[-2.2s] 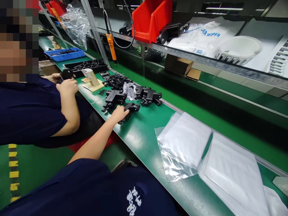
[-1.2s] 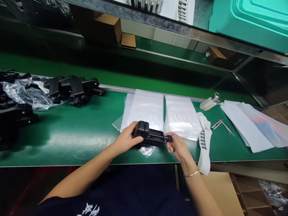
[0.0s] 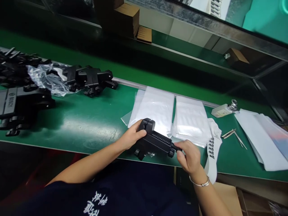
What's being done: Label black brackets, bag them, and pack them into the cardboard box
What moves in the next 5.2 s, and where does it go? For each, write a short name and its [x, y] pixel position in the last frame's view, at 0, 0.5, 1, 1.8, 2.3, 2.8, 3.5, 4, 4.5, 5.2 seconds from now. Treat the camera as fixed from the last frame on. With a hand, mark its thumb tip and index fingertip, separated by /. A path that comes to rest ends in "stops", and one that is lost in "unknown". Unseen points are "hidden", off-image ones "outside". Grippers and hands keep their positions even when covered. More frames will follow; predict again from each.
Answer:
black plastic bracket: [154, 141] [155, 134] [164, 132] [154, 119] [160, 129] [167, 142] [160, 137] [154, 141] [154, 131] [159, 133]
white label backing strip: [212, 151] [212, 151] [212, 151] [212, 151] [212, 151] [212, 151] [212, 151] [212, 151] [213, 155] [209, 160]
left hand: [147, 131]/[150, 123] [149, 137]/[149, 124] [157, 127]/[156, 120] [139, 108]/[145, 112] [162, 141]/[167, 116] [164, 131]/[169, 122] [148, 128]/[152, 129] [156, 122]/[161, 123] [156, 118]/[153, 114] [216, 161]/[215, 158]
right hand: [178, 150]/[173, 144] [181, 135]/[173, 132] [182, 134]/[176, 134] [157, 149]/[152, 143] unknown

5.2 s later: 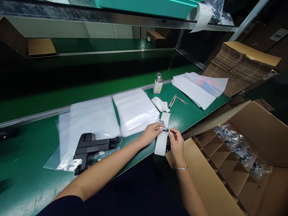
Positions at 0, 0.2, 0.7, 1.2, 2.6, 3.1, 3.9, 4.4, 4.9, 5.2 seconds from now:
black plastic bracket: [92, 148] [92, 148] [92, 150] [92, 153] [97, 151] [91, 155] [112, 147] [132, 146] [112, 158] [99, 154]
small black-and-white label: [166, 130] [168, 136] [141, 137] [102, 150] [105, 149] [98, 152] hidden hidden hidden [106, 151]
clear plastic bag: [86, 144] [86, 144] [86, 144] [86, 144] [86, 144] [86, 144] [93, 155] [75, 145] [76, 144] [68, 149]
left hand: [164, 131]/[164, 129] [164, 136]/[164, 128] [84, 146]/[92, 135] [91, 149]/[96, 138] [97, 160]/[100, 155] [71, 145]/[80, 136] [103, 180]/[112, 175] [90, 160]/[91, 162] [92, 160]/[90, 164] [80, 161]/[84, 165]
right hand: [170, 133]/[169, 130] [169, 136]/[168, 137] [143, 135]/[145, 138] [105, 145]/[108, 149] [114, 145]/[111, 136] [110, 150]/[103, 140] [128, 139]/[134, 128] [137, 140]/[135, 129] [117, 149]/[119, 137] [115, 152]/[115, 141]

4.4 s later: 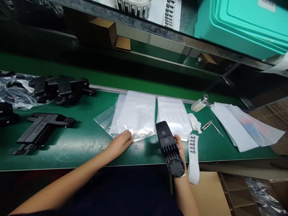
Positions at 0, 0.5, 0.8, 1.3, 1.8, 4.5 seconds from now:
black plastic bracket: [170, 148] [156, 150] [142, 139] [140, 131] [134, 136] hidden
small black-and-white label: hidden hidden [144, 140] [139, 131] hidden hidden
clear plastic bag: [124, 122] [127, 122] [124, 124] [124, 127] [145, 145] hidden
left hand: [130, 139]/[129, 142] [131, 140]/[129, 143] [127, 137]/[127, 142] [137, 143]/[135, 147] [147, 147]/[152, 143] [124, 131]/[127, 125]
right hand: [176, 146]/[172, 134] [161, 144]/[159, 134] [151, 144]/[153, 135] [147, 139]/[147, 133] [141, 147]/[135, 141] unknown

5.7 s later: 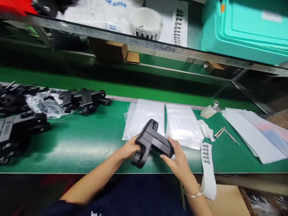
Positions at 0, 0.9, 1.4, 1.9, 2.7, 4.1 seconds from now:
black plastic bracket: [152, 142] [166, 146] [162, 149] [149, 153] [154, 140] [153, 138]
right hand: [162, 152]/[167, 136] [183, 154]/[182, 147] [180, 153]/[181, 145] [172, 161]/[168, 153] [172, 140]/[170, 140] [170, 138]/[168, 135]

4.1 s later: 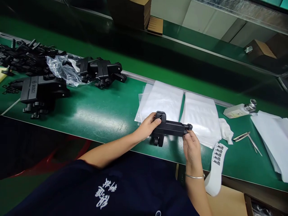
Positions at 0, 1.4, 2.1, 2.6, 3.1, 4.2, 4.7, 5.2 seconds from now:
black plastic bracket: [168, 128] [185, 144] [176, 136] [158, 134] [163, 133] [174, 132] [174, 132] [169, 131]
white label backing strip: [216, 167] [216, 167] [216, 167] [216, 167] [216, 167] [207, 164] [208, 162] [220, 146]
small black-and-white label: hidden hidden hidden hidden [216, 162] [212, 165] [245, 172] [239, 145]
left hand: [162, 119]/[162, 118] [183, 128]/[187, 123] [165, 125]/[169, 126] [160, 115]/[166, 120] [170, 116]/[174, 120] [222, 172]/[221, 167] [219, 173]/[224, 169] [173, 125]/[174, 118]

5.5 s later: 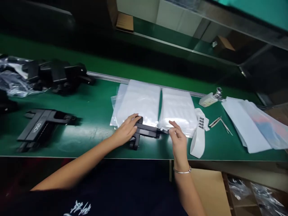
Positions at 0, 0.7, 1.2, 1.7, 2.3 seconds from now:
small black-and-white label: [165, 131] [146, 134] [146, 134] [147, 134] [148, 134]
left hand: [135, 125]/[140, 117] [136, 129]/[142, 120] [136, 129]/[142, 120] [137, 137]/[143, 135] [140, 141]/[145, 137]
right hand: [172, 129]/[169, 132] [149, 130]/[149, 136] [148, 130]/[149, 136] [155, 129]/[154, 129] [154, 136]/[155, 126]

